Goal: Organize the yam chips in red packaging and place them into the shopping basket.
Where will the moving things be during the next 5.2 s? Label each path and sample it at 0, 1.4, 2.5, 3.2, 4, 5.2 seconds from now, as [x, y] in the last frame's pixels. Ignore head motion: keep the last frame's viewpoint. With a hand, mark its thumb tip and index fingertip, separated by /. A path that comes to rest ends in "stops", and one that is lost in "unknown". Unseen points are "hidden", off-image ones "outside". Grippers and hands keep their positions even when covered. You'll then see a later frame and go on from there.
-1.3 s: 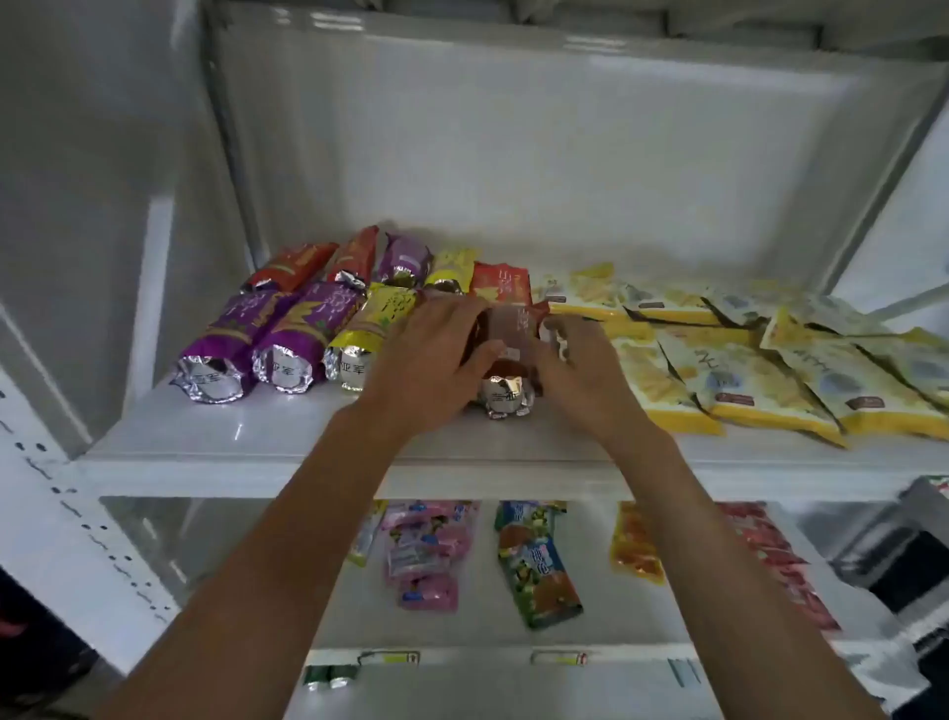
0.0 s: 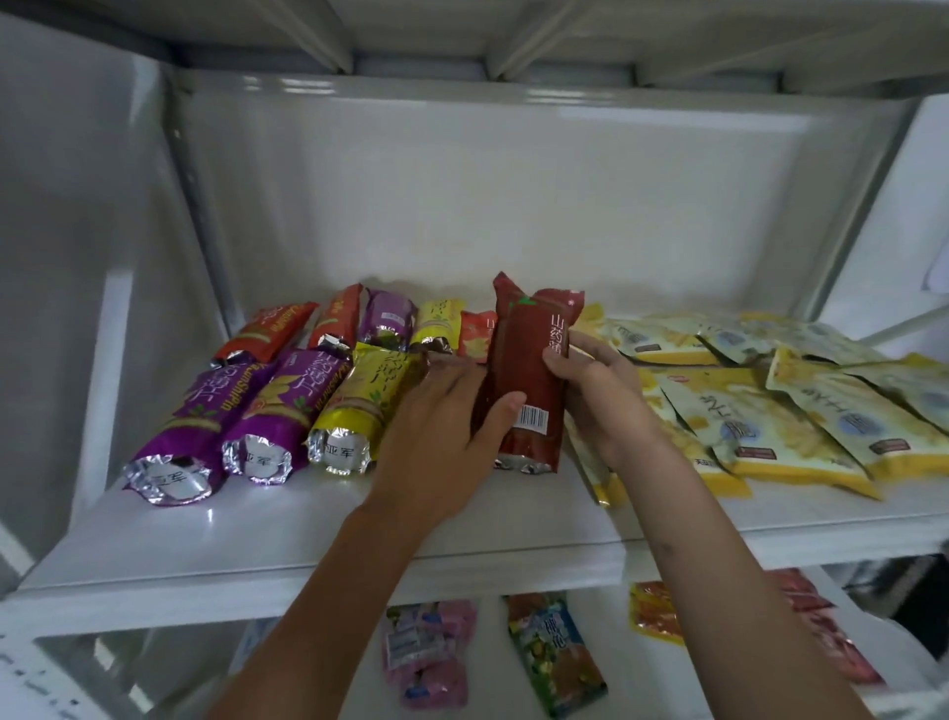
dark red yam chips pack: [529, 376] [485, 266] [473, 240] [465, 215] [439, 213] [416, 217]
left hand: [513, 389]/[496, 383] [464, 282]/[471, 284] [462, 241]/[466, 248] [469, 229]/[442, 220] [414, 169]/[431, 188] [374, 137]/[396, 155]
right hand: [543, 361]/[554, 342] [511, 200]/[497, 222] [506, 167]/[485, 209] [451, 150]/[472, 149] [459, 158]/[457, 171] [436, 211]/[435, 209]

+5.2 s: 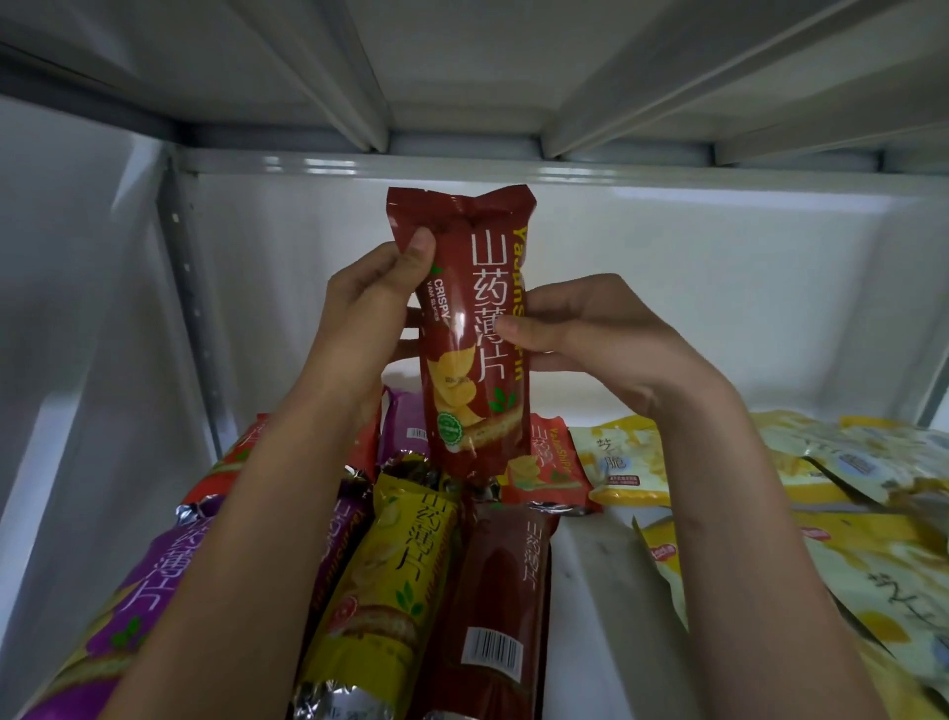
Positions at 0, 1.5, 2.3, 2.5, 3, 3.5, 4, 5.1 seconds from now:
dark red yam chips pack: [472, 333] [493, 346] [522, 337] [535, 339] [525, 299] [523, 276] [531, 279] [477, 334]
left hand: [421, 230]/[447, 252] [477, 262]/[477, 288] [516, 373]/[522, 350] [519, 376]/[531, 348] [522, 347]/[512, 297] [495, 335]/[498, 320] [494, 336]/[499, 314] [434, 224]/[470, 246]
right hand: [502, 325]/[496, 319] [534, 269]/[524, 289] [575, 226]/[567, 238] [586, 216]/[582, 240] [521, 246]/[562, 224] [568, 203]/[539, 227] [604, 182]/[564, 211] [534, 230]/[516, 239]

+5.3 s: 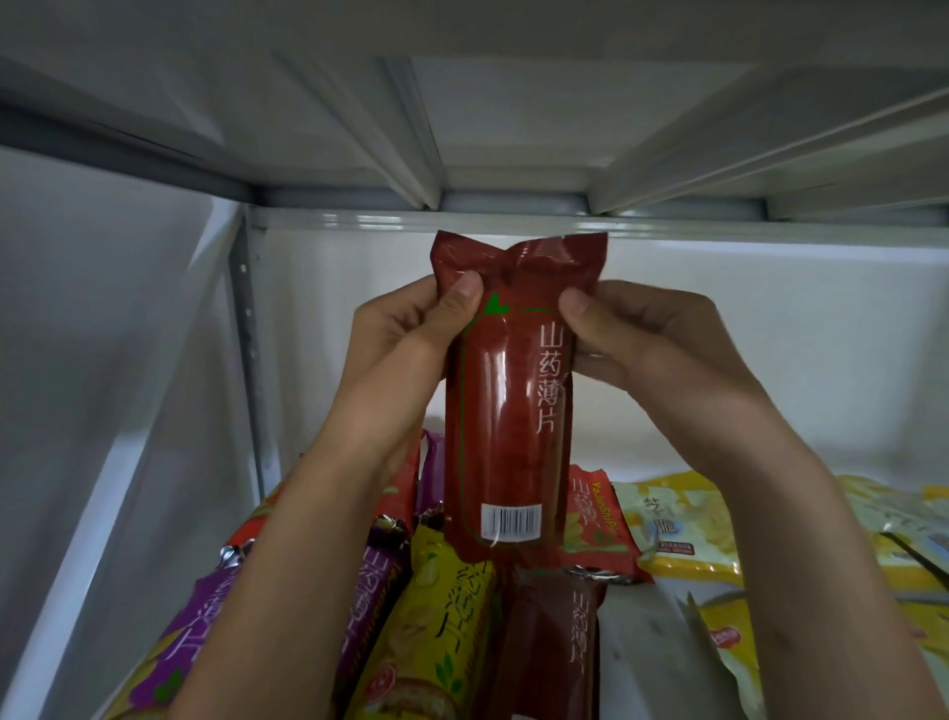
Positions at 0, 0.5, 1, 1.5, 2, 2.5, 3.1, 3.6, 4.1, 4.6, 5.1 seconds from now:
dark red yam chips pack: [512, 395] [488, 389] [499, 363] [517, 349] [554, 355] [579, 350] [573, 367] [541, 387] [546, 352] [536, 350] [525, 370]
left hand: [471, 284]/[501, 289] [436, 264]/[464, 268] [471, 273]/[489, 289] [494, 288]/[517, 308] [527, 355]/[543, 350] [565, 456]/[571, 398] [537, 347]/[560, 358] [507, 302]/[533, 332] [479, 295]/[512, 281] [529, 319]/[509, 334] [506, 300]/[521, 299]
right hand: [567, 308]/[545, 306] [520, 427]/[501, 388] [539, 463]/[511, 420] [545, 403]/[523, 374] [588, 338]/[565, 317] [627, 273]/[601, 295] [619, 263]/[589, 277] [585, 272]/[569, 276] [536, 294]/[566, 272] [577, 267]/[571, 266] [562, 296]/[554, 286]

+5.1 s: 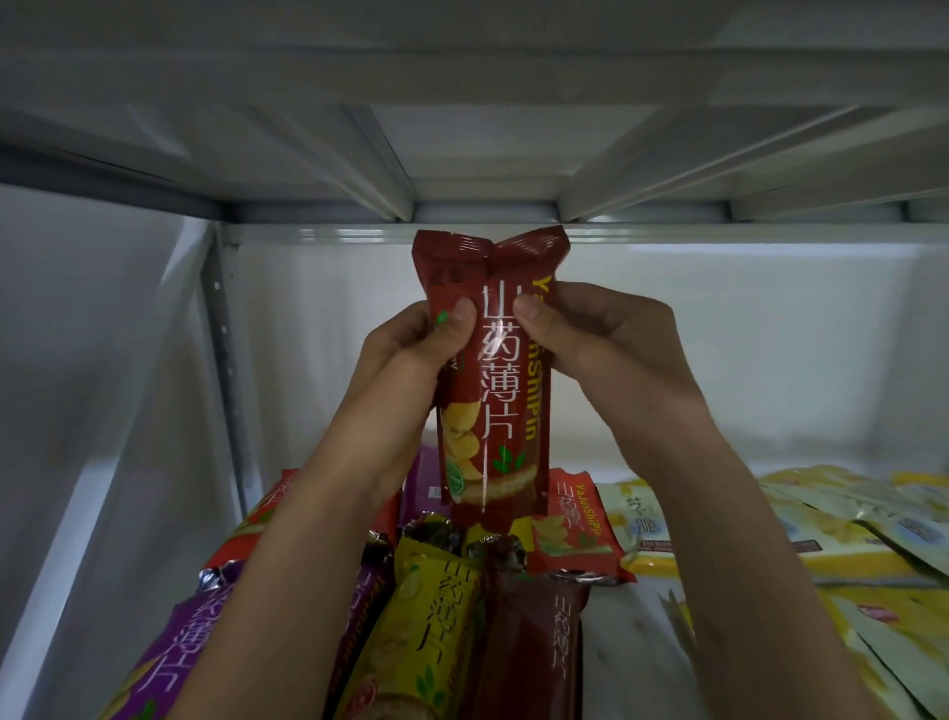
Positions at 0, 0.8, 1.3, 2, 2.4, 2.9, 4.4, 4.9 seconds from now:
dark red yam chips pack: [494, 379] [490, 406] [520, 403] [547, 413] [534, 389] [522, 346] [535, 329] [528, 338]
left hand: [471, 310]/[488, 308] [446, 297]/[470, 309] [493, 327]/[512, 335] [525, 399]/[542, 364] [518, 381]/[532, 379] [516, 370]/[520, 383] [499, 364]/[504, 354] [514, 389]/[510, 385]
right hand: [525, 305]/[518, 295] [519, 320]/[509, 311] [563, 277]/[557, 300] [580, 268]/[576, 290] [569, 277]/[542, 287] [571, 282]/[535, 307] [528, 338]/[538, 322] [545, 322]/[528, 336]

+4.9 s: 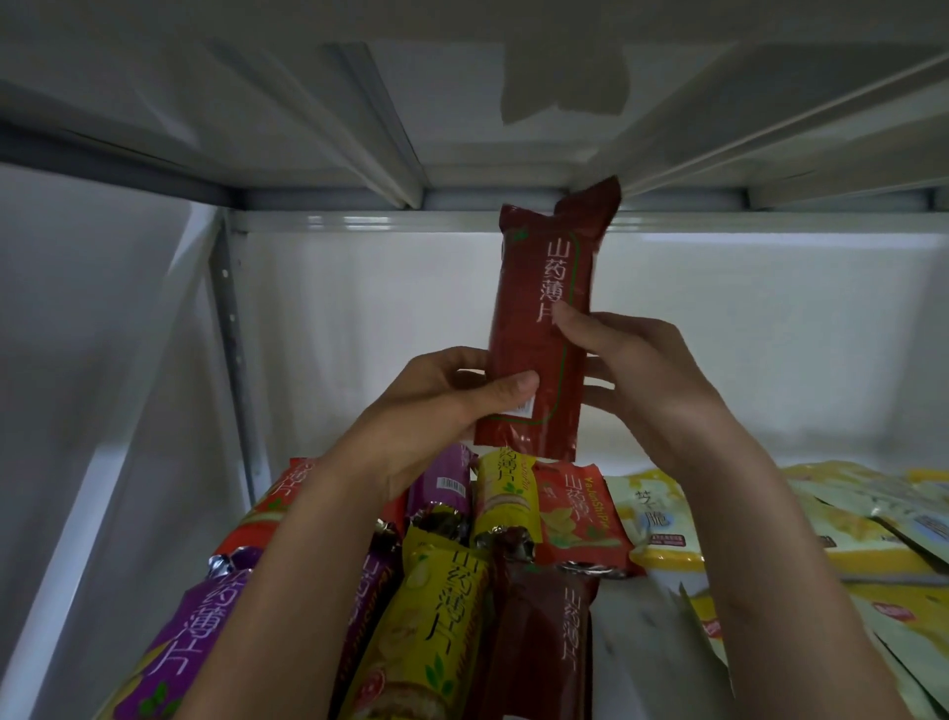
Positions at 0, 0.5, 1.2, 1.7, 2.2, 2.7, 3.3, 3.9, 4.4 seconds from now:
dark red yam chips pack: [541, 327] [563, 332] [536, 376] [519, 395] [503, 409] [511, 395] [542, 372] [536, 359] [549, 347]
left hand: [527, 378]/[521, 375] [528, 384]/[533, 378] [505, 316]/[530, 326] [482, 300]/[505, 310] [482, 306]/[487, 307] [494, 301]/[509, 315] [538, 390]/[544, 372] [534, 399]/[532, 375] [537, 400]/[512, 335]
right hand: [559, 311]/[541, 324] [604, 264]/[569, 313] [582, 291]/[555, 302] [553, 293]/[532, 334] [516, 361]/[507, 349] [546, 303]/[542, 337] [579, 270]/[572, 325] [542, 318]/[540, 327] [542, 318]/[568, 310]

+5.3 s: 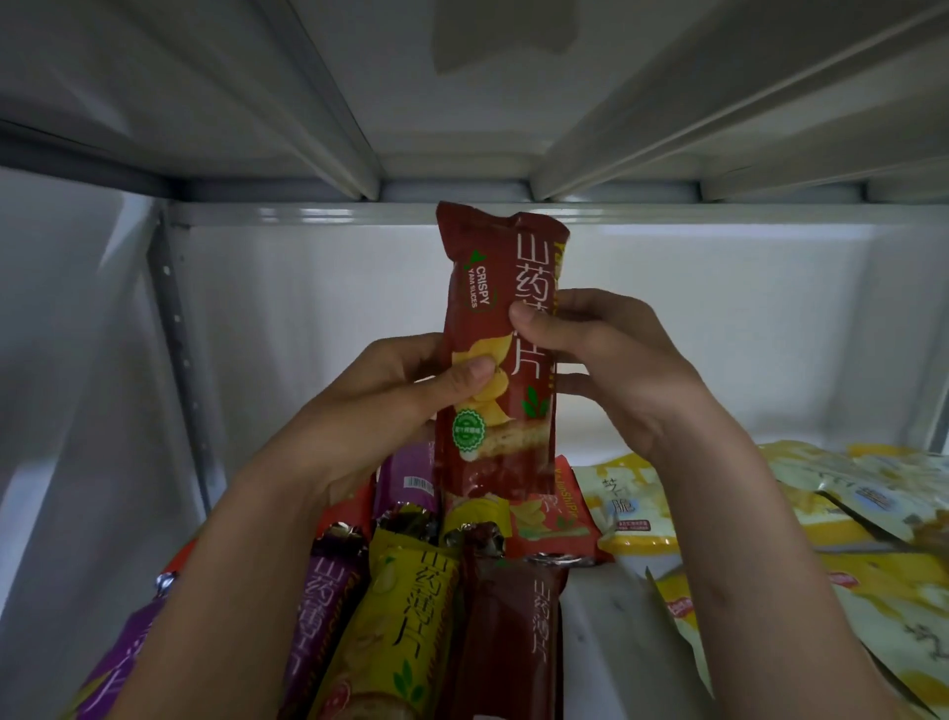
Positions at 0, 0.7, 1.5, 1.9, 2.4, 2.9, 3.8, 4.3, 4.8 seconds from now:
dark red yam chips pack: [500, 353] [494, 374] [615, 605] [612, 635] [643, 678] [643, 678] [643, 678] [643, 678] hidden
dark red yam chips pack: [510, 650] [510, 650] [510, 650] [510, 650] [514, 686] [509, 664] [427, 441] [390, 410] [387, 412]
left hand: [485, 364]/[500, 355] [445, 296]/[469, 312] [550, 509]/[481, 460] [464, 603]/[466, 551] [459, 567]/[437, 580] [461, 550]/[438, 600] [390, 368]/[414, 385] [349, 339]/[375, 365] [361, 360]/[376, 361]
right hand: [514, 304]/[523, 307] [514, 293]/[500, 307] [661, 526]/[662, 558] [641, 576]/[663, 593] [517, 573]/[558, 601] [490, 549]/[543, 556] [462, 338]/[455, 380] [432, 305]/[444, 369] [424, 329]/[409, 348]

